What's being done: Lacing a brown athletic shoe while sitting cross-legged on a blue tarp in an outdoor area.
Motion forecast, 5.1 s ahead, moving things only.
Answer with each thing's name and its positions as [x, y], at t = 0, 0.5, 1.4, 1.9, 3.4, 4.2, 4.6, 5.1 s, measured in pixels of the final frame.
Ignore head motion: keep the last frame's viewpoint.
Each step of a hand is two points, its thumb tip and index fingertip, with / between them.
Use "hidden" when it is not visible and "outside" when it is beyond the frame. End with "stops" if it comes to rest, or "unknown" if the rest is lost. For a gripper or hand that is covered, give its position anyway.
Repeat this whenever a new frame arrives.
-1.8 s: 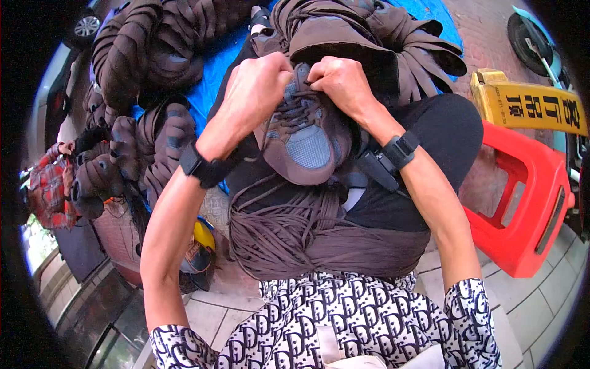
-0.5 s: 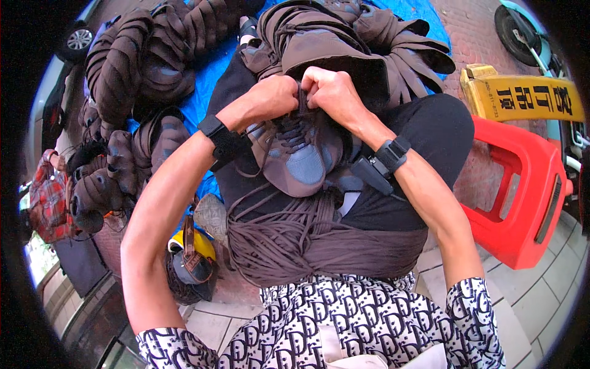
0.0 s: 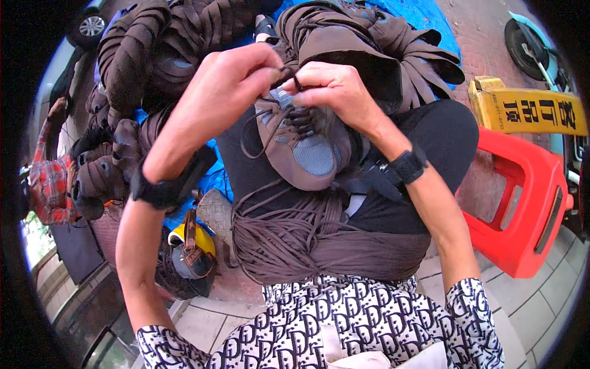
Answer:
brown and blue shoe upper: [304, 137] [306, 134] [298, 138] [294, 131] [294, 131] [305, 133] [309, 128] [315, 122]
brown shoelace: [293, 115] [292, 102] [320, 29] [303, 87] [284, 95] [322, 73] [329, 60] [321, 85]
left hand: [277, 78]/[278, 81] [263, 52]/[267, 53] [346, 71]/[328, 38] [297, 87]/[307, 52] [267, 76]/[283, 84] [320, 93]/[318, 77] [304, 89]/[304, 80] [279, 87]/[281, 87]
right hand: [298, 103]/[289, 87] [289, 89]/[288, 93] unknown

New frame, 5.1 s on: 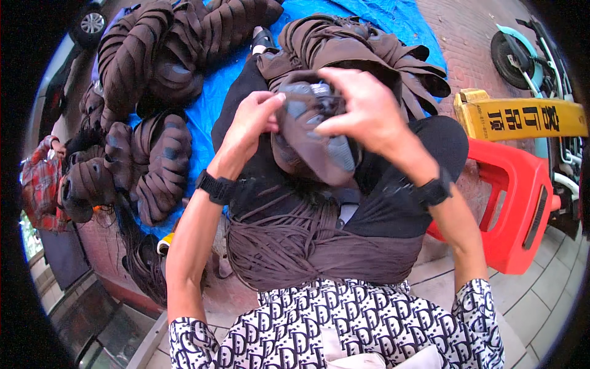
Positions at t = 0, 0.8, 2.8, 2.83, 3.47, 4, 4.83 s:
brown and blue shoe upper: [315, 131] [358, 67] [355, 86] stops
brown and blue shoe upper: [288, 159] [305, 132] [290, 148] [290, 147] [296, 139] stops
brown shoelace: hidden hidden hidden hidden hidden [322, 222] [340, 170]
left hand: [281, 97]/[281, 98] [283, 114]/[284, 87] [286, 95]/[286, 101] [284, 93]/[282, 99] [282, 198]/[281, 195] [311, 223]/[312, 220] [269, 139]/[287, 145]
right hand: [328, 124]/[326, 77] [395, 60]/[386, 57] [309, 161]/[318, 160] [308, 160]/[319, 159] [336, 226]/[332, 210] [331, 232]/[324, 221] unknown

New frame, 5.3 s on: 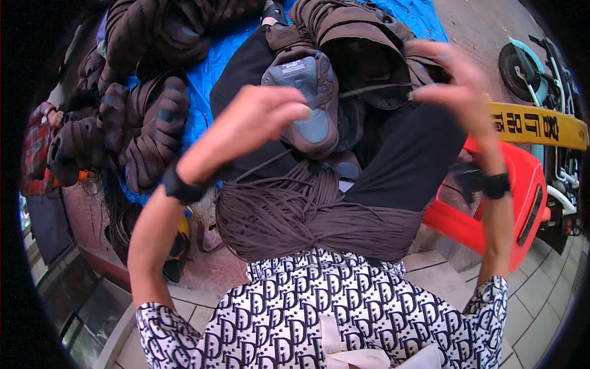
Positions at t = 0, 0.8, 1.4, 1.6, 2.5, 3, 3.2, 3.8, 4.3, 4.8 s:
brown and blue shoe upper: [309, 100] [309, 100] [300, 104] [300, 103] [298, 103] [293, 96] [293, 96] [293, 97] [290, 97] [299, 113]
brown shoelace: [369, 89] [311, 146] [313, 111] [309, 112] [307, 110] [304, 99] [302, 97] [305, 96] [299, 102] [271, 95]
left hand: [298, 107]/[297, 116] [313, 146]/[314, 158] [295, 132]/[299, 128] [298, 129]/[300, 118] [286, 116]/[296, 124] [288, 108]/[296, 102] [284, 109]/[293, 102] [288, 110]/[294, 98] [291, 111]/[296, 98] [283, 122]/[282, 124]
right hand: [435, 94]/[431, 61] [319, 154]/[312, 140] [323, 110]/[324, 107] [318, 113]/[323, 111] [314, 109]/[314, 111] [309, 100]/[310, 102] [311, 99]/[311, 95] [316, 97]/[310, 91] [307, 105]/[310, 97] [266, 89]/[267, 85]

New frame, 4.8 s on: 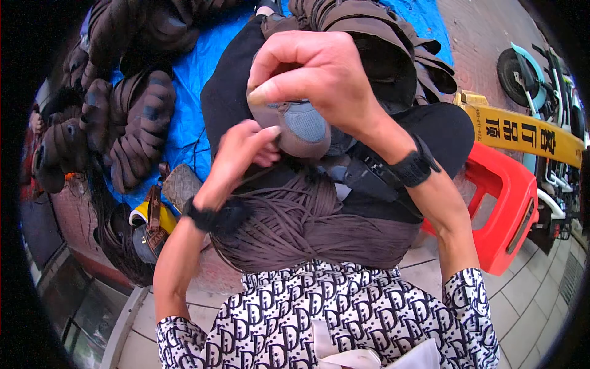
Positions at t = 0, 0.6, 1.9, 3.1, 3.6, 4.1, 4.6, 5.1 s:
brown and blue shoe upper: [297, 115] [288, 92] [295, 98] [295, 98] [295, 98] [297, 101] [290, 104] [286, 106]
brown shoelace: [272, 105] [216, 108] [572, 138] hidden [270, 135] [285, 109] stops
right hand: [266, 98]/[267, 93] [326, 109]/[329, 107] unknown

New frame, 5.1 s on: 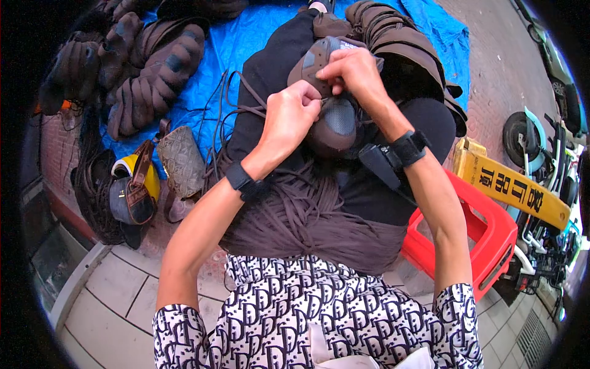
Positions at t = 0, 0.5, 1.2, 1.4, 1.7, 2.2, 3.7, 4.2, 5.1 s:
brown and blue shoe upper: [329, 97] [322, 79] [331, 92] [323, 94] [327, 94] [339, 74] [372, 153] [365, 148] [346, 137]
brown shoelace: [323, 100] [318, 83] [326, 103] [321, 106] [324, 106] [327, 75] [407, 190] [345, 153] [335, 144]
left hand: [316, 100]/[317, 101] [308, 84]/[305, 83] [303, 40]/[305, 42] [306, 41]/[309, 46] [310, 43]/[315, 48] [294, 8]/[315, 23] outside [321, 152]/[325, 143] [315, 148]/[317, 147]
right hand: [320, 72]/[328, 78] [324, 57]/[326, 62] [365, 116]/[370, 117] [354, 104]/[356, 98] [352, 100]/[352, 90] [377, 87]/[375, 67] [528, 264]/[528, 265] [369, 150]/[369, 121] [346, 135]/[335, 108]

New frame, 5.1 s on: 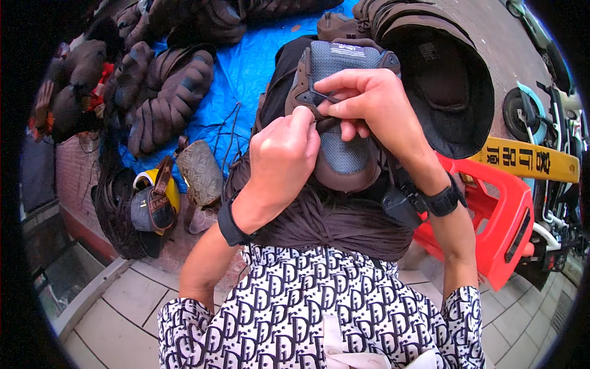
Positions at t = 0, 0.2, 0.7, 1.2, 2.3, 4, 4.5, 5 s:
brown shoelace: [324, 118] [322, 112] [327, 114] [326, 94] [327, 86] [336, 107] [361, 110] [359, 117]
left hand: [309, 125]/[310, 123] [313, 122]/[314, 114] [308, 124]/[314, 98] [297, 121]/[308, 101] [301, 115]/[309, 109] [319, 98]/[320, 92] [357, 80]/[353, 70] [351, 106]/[343, 107]
right hand: [330, 107]/[320, 90] [323, 98]/[314, 81] [341, 100]/[334, 95] [335, 99]/[327, 98] [333, 93]/[320, 85] [360, 89]/[359, 84] [379, 92]/[372, 82] [376, 129]/[378, 121]

